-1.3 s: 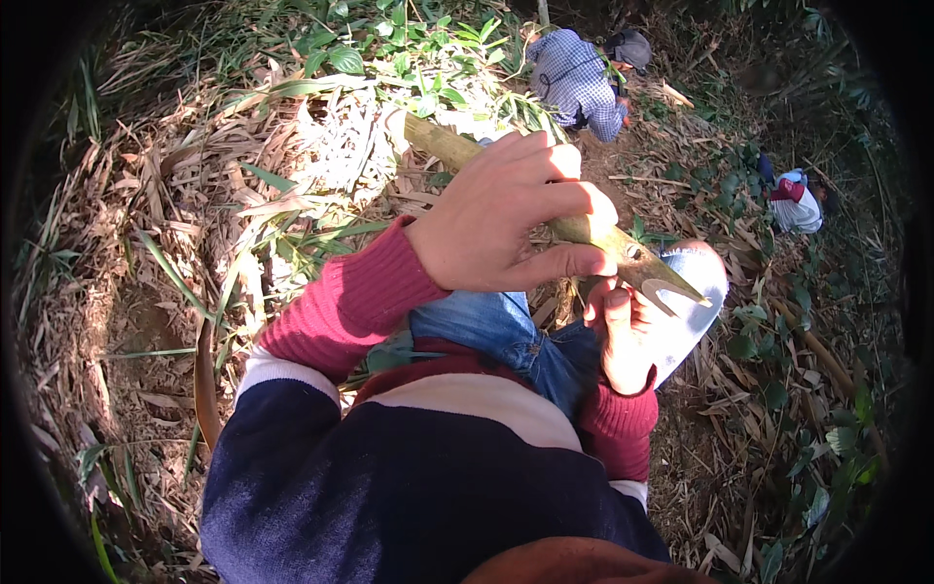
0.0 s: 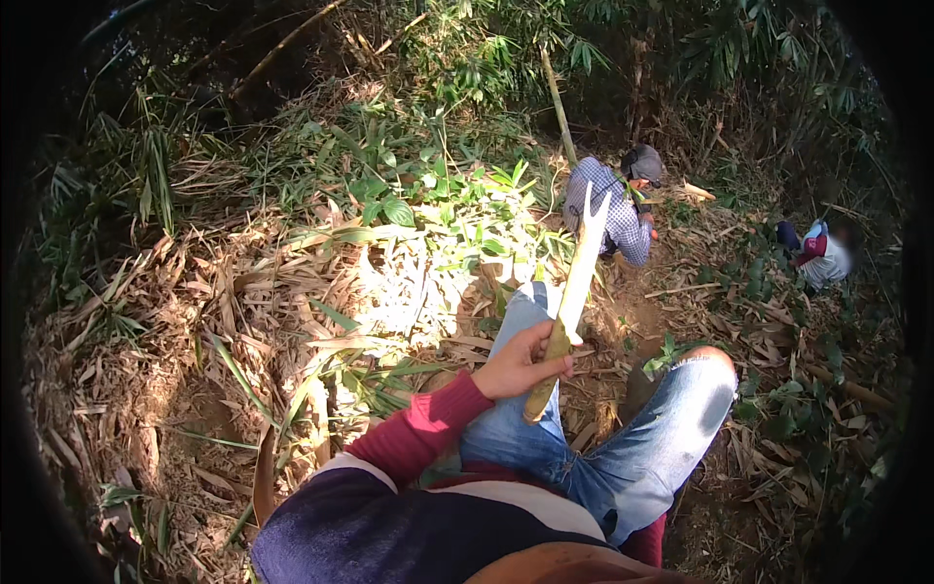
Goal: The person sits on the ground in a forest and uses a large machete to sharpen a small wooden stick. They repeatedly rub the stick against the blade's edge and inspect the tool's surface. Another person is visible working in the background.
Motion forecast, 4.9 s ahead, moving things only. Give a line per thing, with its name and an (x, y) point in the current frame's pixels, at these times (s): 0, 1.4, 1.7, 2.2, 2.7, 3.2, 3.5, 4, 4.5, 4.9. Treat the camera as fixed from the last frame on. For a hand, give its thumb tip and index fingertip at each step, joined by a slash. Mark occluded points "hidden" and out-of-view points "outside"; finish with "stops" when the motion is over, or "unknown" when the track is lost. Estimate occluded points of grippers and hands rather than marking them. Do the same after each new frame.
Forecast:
split bamboo stick with forked tip: (571, 307) (562, 336) (558, 336) (602, 330) (674, 424) (665, 441) (667, 440) (665, 437) (654, 425) (686, 409)
machete with wooden handle: hidden hidden (709, 438) (802, 439) (815, 448) (791, 454) (785, 440) (761, 389) (794, 411) (812, 434)
left hand: (568, 362)/(575, 341) (573, 352)/(569, 353) (571, 349)/(567, 352) (594, 376)/(594, 369) (668, 425)/(672, 444) (661, 448)/(649, 457) (661, 447)/(648, 457) (658, 444)/(645, 448) (642, 428)/(630, 451) (694, 401)/(688, 432)
right hand: (655, 439)/(665, 438) (614, 471)/(631, 461) (678, 463)/(700, 456) (756, 457)/(771, 436) (766, 470)/(787, 449) (754, 464)/(766, 448) (743, 458)/(759, 443) (735, 456)/(772, 434) (763, 449)/(778, 440) (778, 451)/(789, 440)

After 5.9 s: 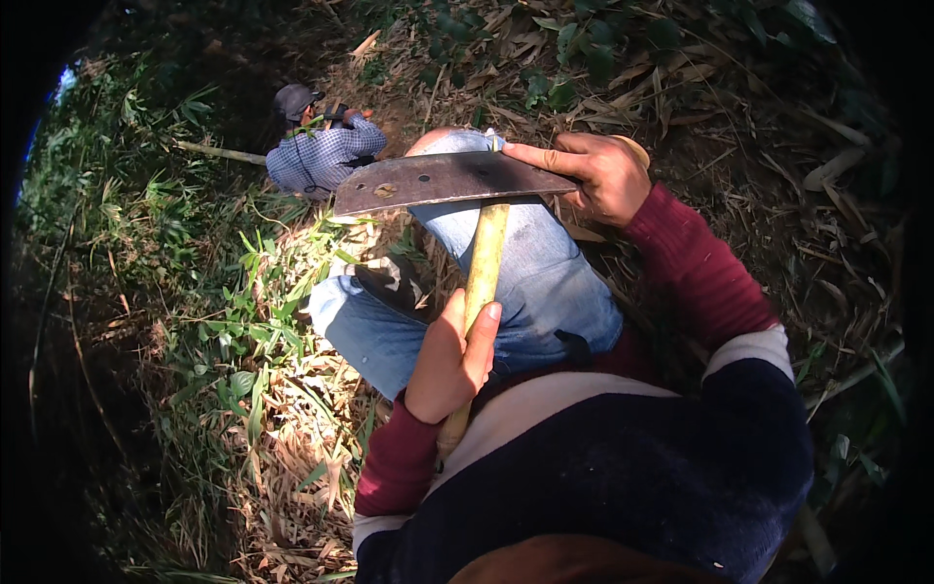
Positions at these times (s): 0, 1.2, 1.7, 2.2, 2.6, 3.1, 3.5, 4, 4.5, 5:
split bamboo stick with forked tip: (480, 285) (479, 268) (483, 298) (481, 295) (482, 297) (484, 280) (475, 297) (367, 210) (361, 215) (394, 244)
machete with wooden handle: (482, 175) (460, 163) (472, 202) (486, 207) (483, 224) (508, 160) (518, 155) (564, 139) (560, 117) (515, 122)
left hand: (496, 307)/(492, 319) (481, 254)/(496, 273) (486, 277)/(501, 296) (489, 282)/(505, 294) (489, 263)/(507, 276) (490, 267)/(504, 277) (454, 345)/(444, 310) (292, 222)/(310, 208) (308, 216)/(333, 181) (358, 249)/(346, 242)
right hand: (554, 195)/(509, 144) (524, 204)/(511, 134) (535, 242)/(515, 181) (547, 247)/(530, 197) (539, 255)/(522, 195) (558, 202)/(551, 159) (557, 192)/(547, 166) (582, 158)/(574, 195) (577, 156)/(575, 187) (550, 177)/(539, 148)

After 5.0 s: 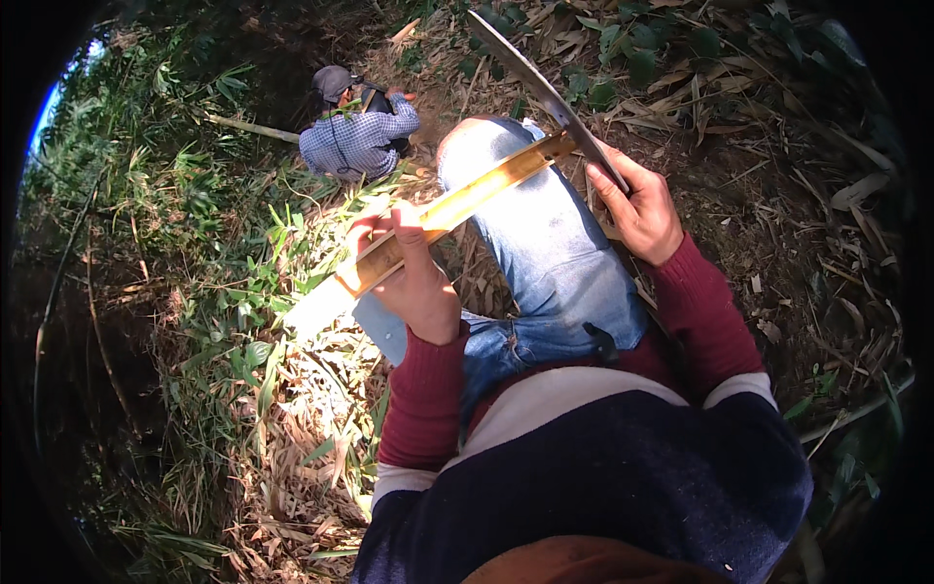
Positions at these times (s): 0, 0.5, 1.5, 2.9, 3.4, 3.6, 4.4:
split bamboo stick with forked tip: (435, 219) (512, 251) (497, 223) (501, 211) (502, 209) (505, 205) (499, 209)
machete with wooden handle: (562, 114) (534, 135) (499, 195) (545, 112) (521, 126) (534, 87) (484, 209)
left hand: (399, 220)/(385, 213) (329, 440)/(264, 340) (493, 285)/(449, 270) (490, 297)/(456, 283) (496, 305)/(458, 293) (508, 303)/(467, 293) (484, 280)/(504, 246)
right hand: (593, 170)/(583, 142) (576, 187)/(563, 145) (551, 248)/(556, 190) (581, 155)/(581, 116) (572, 169)/(567, 123) (575, 132)/(571, 100) (539, 254)/(527, 186)

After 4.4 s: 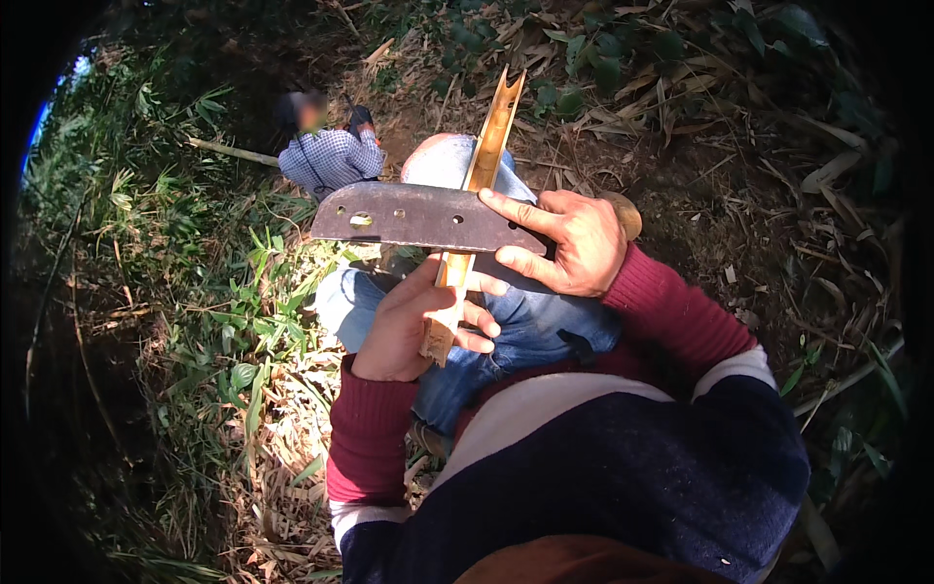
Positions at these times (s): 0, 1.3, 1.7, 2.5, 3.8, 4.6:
split bamboo stick with forked tip: (467, 219) (477, 228) (485, 227) (482, 229) (481, 233) (488, 222)
machete with wooden handle: (452, 220) (464, 87) (460, 254) (457, 257) (448, 128) (461, 272)
left hand: (456, 288)/(475, 255) (485, 289)/(503, 275) (484, 294)/(500, 291) (489, 297)/(507, 286) (495, 306)/(510, 291) (498, 306)/(512, 294)
right hand: (508, 260)/(493, 196) (505, 117)/(507, 80) (514, 287)/(489, 217) (510, 282)/(484, 218) (498, 160)/(493, 113) (523, 299)/(500, 233)

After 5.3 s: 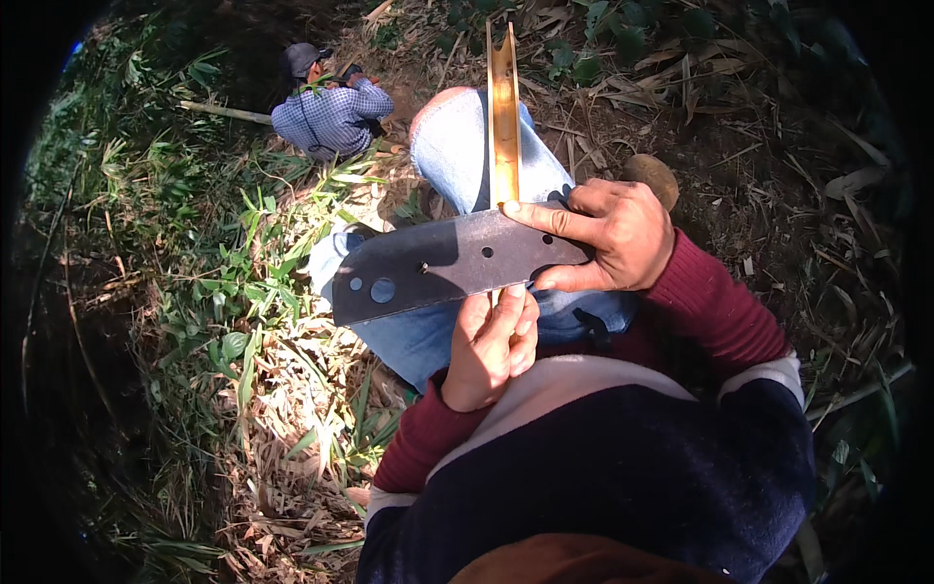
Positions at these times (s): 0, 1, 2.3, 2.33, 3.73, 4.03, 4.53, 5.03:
split bamboo stick with forked tip: (505, 187) (501, 198) (505, 185) (506, 191) (505, 208) stops
machete with wooden handle: (479, 254) (471, 59) (468, 236) (467, 258) (468, 79) (471, 153) (474, 147) (479, 132)
left hand: (512, 284)/(526, 269) (513, 281)/(525, 263) (524, 289)/(537, 290) (523, 292)/(535, 298) (519, 277)/(529, 261) stops
right hand: (546, 283)/(518, 206) (532, 99)/(528, 54) (532, 280)/(519, 200) (532, 289)/(519, 207) (513, 122)/(512, 69) (525, 179)/(517, 114) (527, 175)/(519, 114) (528, 163)/(521, 105)

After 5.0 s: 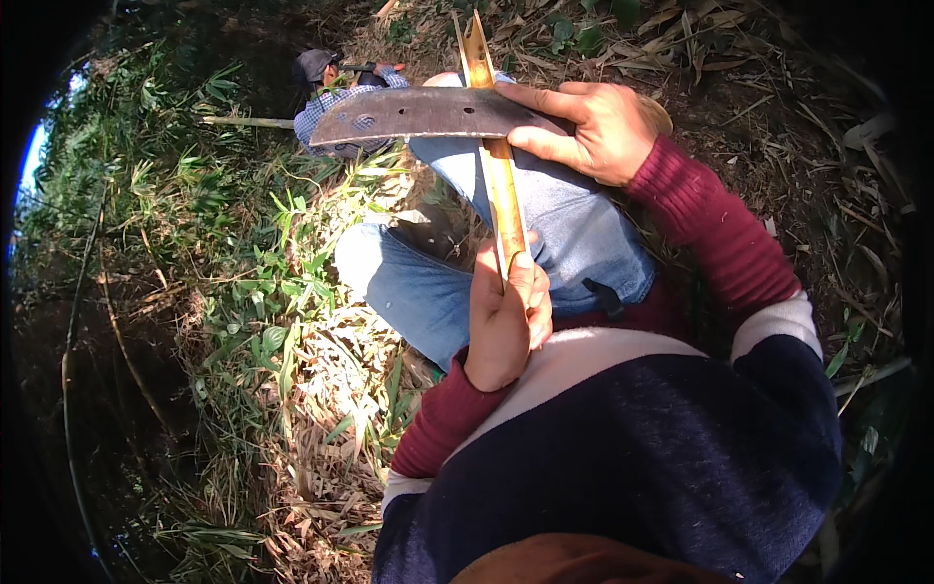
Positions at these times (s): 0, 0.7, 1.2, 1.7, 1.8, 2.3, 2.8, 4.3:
split bamboo stick with forked tip: (499, 178) (500, 173) (504, 178) (503, 184) (508, 192) (509, 194) (502, 182) (499, 170)
machete with wooden handle: (464, 112) (441, 61) (437, 75) (464, 175) (463, 151) (468, 159) (443, 73) (440, 18)
right hand: (514, 136)/(505, 80) (483, 96)/(489, 45) (485, 105)/(490, 54) (520, 208)/(507, 134) (515, 184)/(508, 112) (519, 186)/(513, 115) (490, 106)/(498, 60) (477, 56)/(493, 18)

